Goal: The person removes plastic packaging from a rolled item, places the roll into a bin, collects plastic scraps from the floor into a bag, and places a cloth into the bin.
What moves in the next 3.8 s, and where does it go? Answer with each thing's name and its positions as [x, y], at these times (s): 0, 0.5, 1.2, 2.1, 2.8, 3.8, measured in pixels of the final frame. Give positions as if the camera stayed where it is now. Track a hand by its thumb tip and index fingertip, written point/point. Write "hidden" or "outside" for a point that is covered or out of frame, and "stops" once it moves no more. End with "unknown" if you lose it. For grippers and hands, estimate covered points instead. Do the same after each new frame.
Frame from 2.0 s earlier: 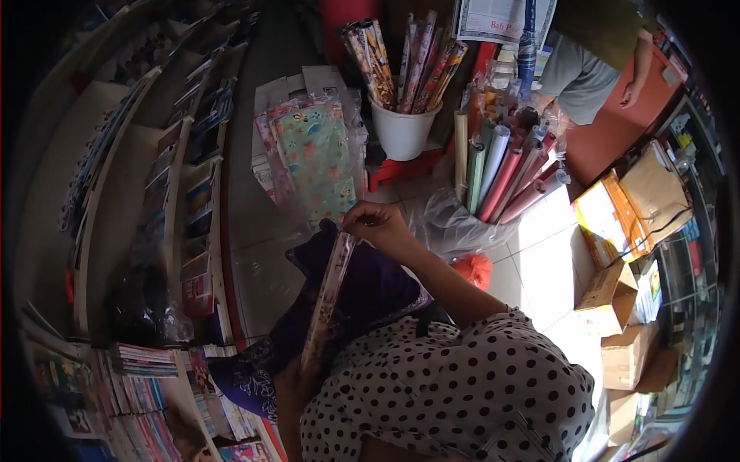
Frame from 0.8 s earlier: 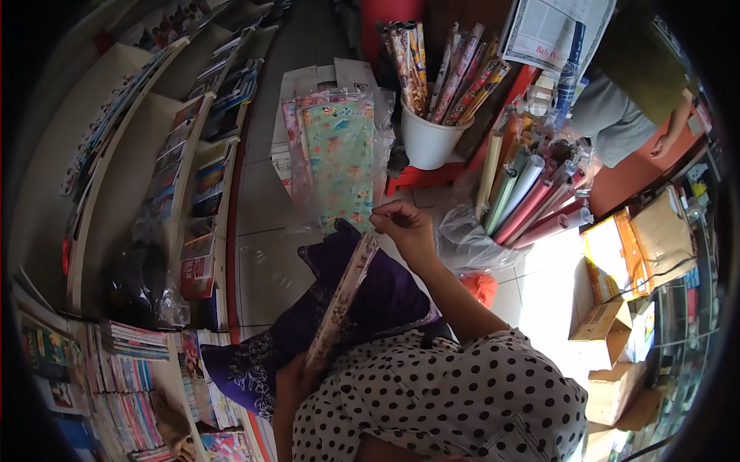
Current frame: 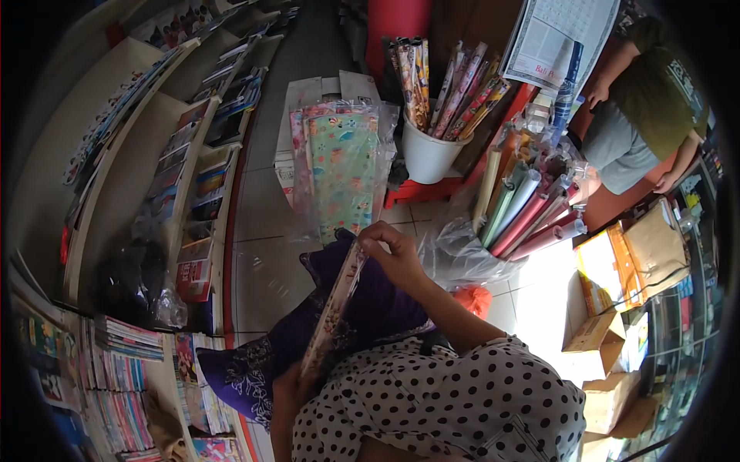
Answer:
patterned wrapping paper roll: [333, 310] [339, 317] [350, 310] [353, 324] [343, 357] [209, 296]
left hand: [314, 372]/[309, 361] [322, 374]/[316, 362] [327, 369]/[320, 360] [261, 367]/[242, 357] [276, 431]/[276, 431] [103, 371]/[66, 361]
right hand: [364, 241]/[362, 243] [358, 248]/[364, 256] [371, 239]/[376, 253] [411, 239]/[408, 243] [407, 238]/[402, 240] [328, 207]/[329, 224]

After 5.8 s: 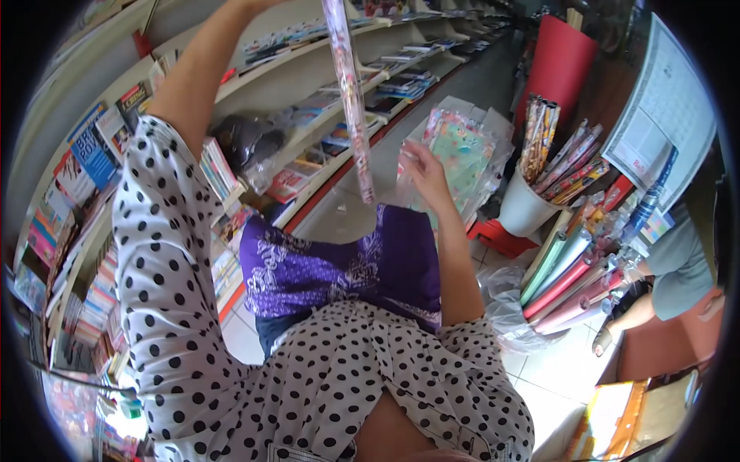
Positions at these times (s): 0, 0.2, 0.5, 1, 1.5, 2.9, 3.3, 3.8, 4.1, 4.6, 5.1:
patterned wrapping paper roll: hidden [378, 101] [389, 96] [502, 116] [567, 140] [556, 166] hidden hidden hidden hidden hidden
clear plastic sleeve: [343, 216] [343, 216] [343, 216] [343, 216] [343, 216] [343, 216] [343, 216] [343, 216] [343, 216] [337, 212] [293, 147]

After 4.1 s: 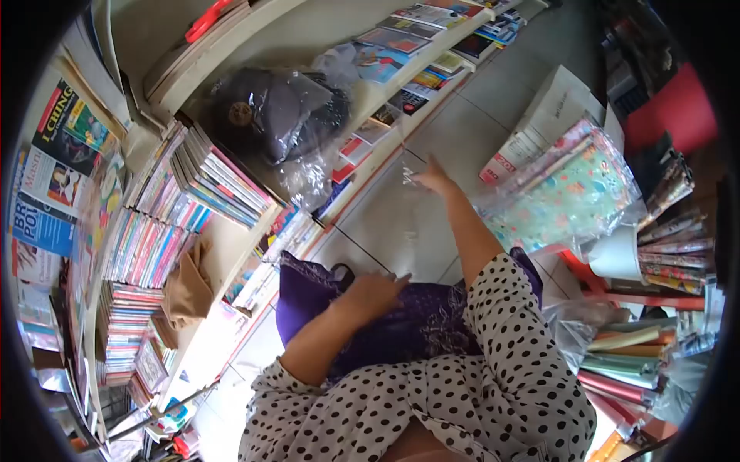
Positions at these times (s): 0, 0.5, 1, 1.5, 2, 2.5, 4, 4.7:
clear plastic sleeve: [409, 191] [404, 189] [363, 136] [381, 57] hidden hidden hidden hidden
crumpled clear plastic wrappers: [519, 388] [519, 388] [519, 388] [519, 388] [519, 388] [519, 388] [519, 388] [499, 365]
left hand: [398, 304]/[405, 275] [403, 299]/[409, 271] [416, 201]/[421, 164] [335, 5]/outside [313, 37]/[314, 21] [343, 153]/[353, 139] [335, 286]/[338, 255] [288, 290]/[278, 268]
right hand: [409, 181]/[424, 155] [388, 154]/[390, 155] [403, 46]/[386, 59] [480, 99]/[463, 99] [546, 328]/[546, 323] [470, 420]/[477, 418] [476, 378]/[478, 371] [474, 342]/[481, 332]

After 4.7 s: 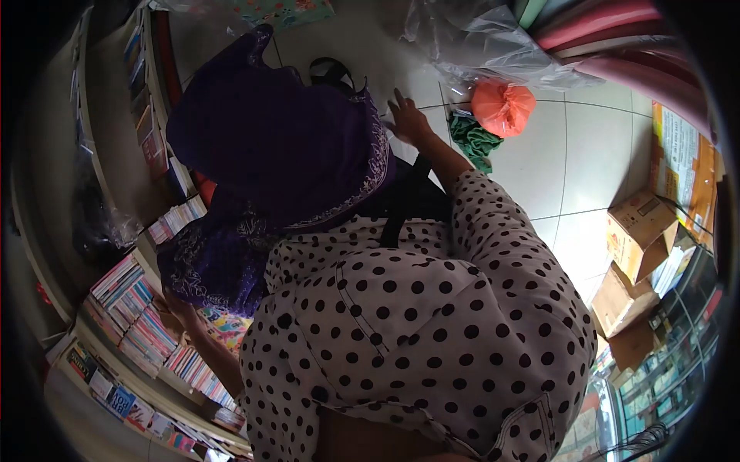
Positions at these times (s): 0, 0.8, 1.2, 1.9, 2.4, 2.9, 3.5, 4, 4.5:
crumpled clear plastic wrappers: [399, 133] [408, 103] outside hidden hidden hidden [194, 422] [202, 386] [236, 395]
left hand: [172, 288]/[165, 281] [168, 286]/[163, 278] [221, 280]/[208, 285] [316, 296]/[311, 302] [311, 290]/[312, 295] [302, 294]/[304, 291] [223, 365]/[214, 325] [212, 329]/[208, 298] [253, 323]/[251, 304]
right hand: [396, 119]/[392, 103] [443, 73]/[440, 67] outside [91, 89]/[83, 84] unknown

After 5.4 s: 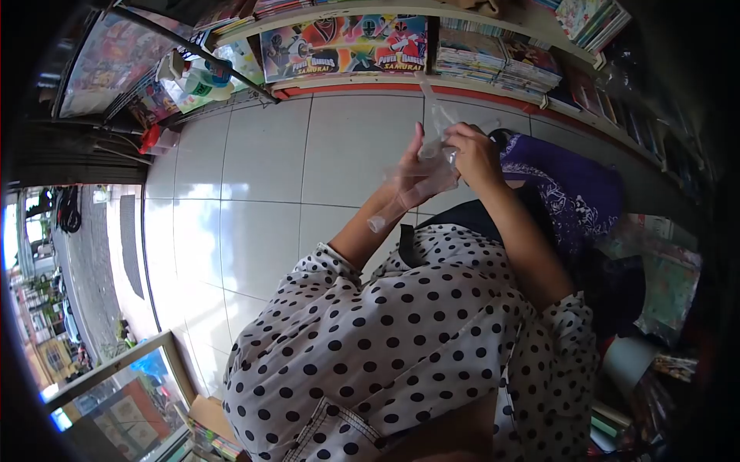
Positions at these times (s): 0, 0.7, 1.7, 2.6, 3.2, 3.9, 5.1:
crumpled clear plastic wrappers: [434, 150] [357, 179] [343, 161] [343, 161] [343, 161] hidden hidden
left hand: [433, 138]/[452, 148] [346, 196]/[340, 187] [413, 185]/[416, 183] [459, 136]/[460, 132] [359, 173]/[338, 158] [603, 157]/[607, 137] [607, 269]/[616, 268]
right hand: [460, 149]/[447, 140] [536, 165]/[534, 145] [586, 181]/[586, 174] [587, 180]/[586, 174] [590, 181]/[587, 173] [654, 329]/[678, 338] [496, 371]/[495, 379]

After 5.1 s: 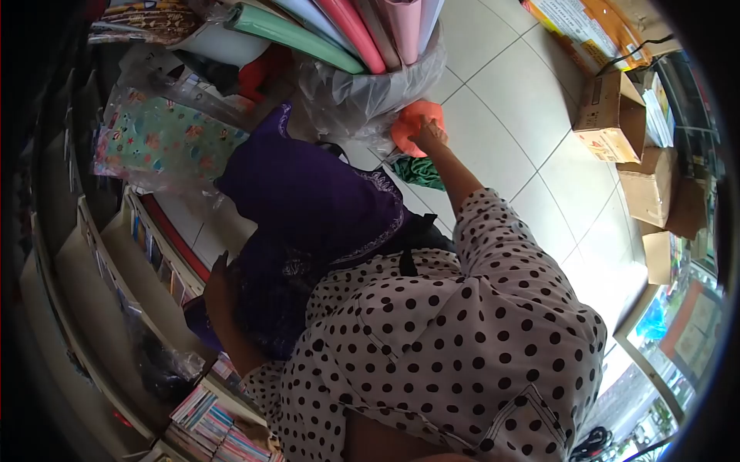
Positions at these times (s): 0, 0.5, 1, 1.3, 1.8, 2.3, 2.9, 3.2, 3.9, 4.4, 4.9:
knotted orange plastic bag: [417, 127] [495, 154] [496, 163] stops
long clear plastic strips: hidden hidden hidden hidden outside outside hidden [420, 217] [236, 215] [136, 150] [108, 205]
left hand: [237, 271]/[223, 254] [237, 271]/[224, 253] [216, 270]/[201, 251] [227, 249]/[213, 225] [230, 232]/[217, 207] [219, 242]/[203, 212] [193, 246]/[137, 194] [399, 325]/[433, 317] outside unknown
right hand: [417, 134]/[424, 119] [493, 155]/[496, 143] [415, 174]/[415, 173] [408, 167]/[416, 153] [385, 95]/[393, 96] unknown

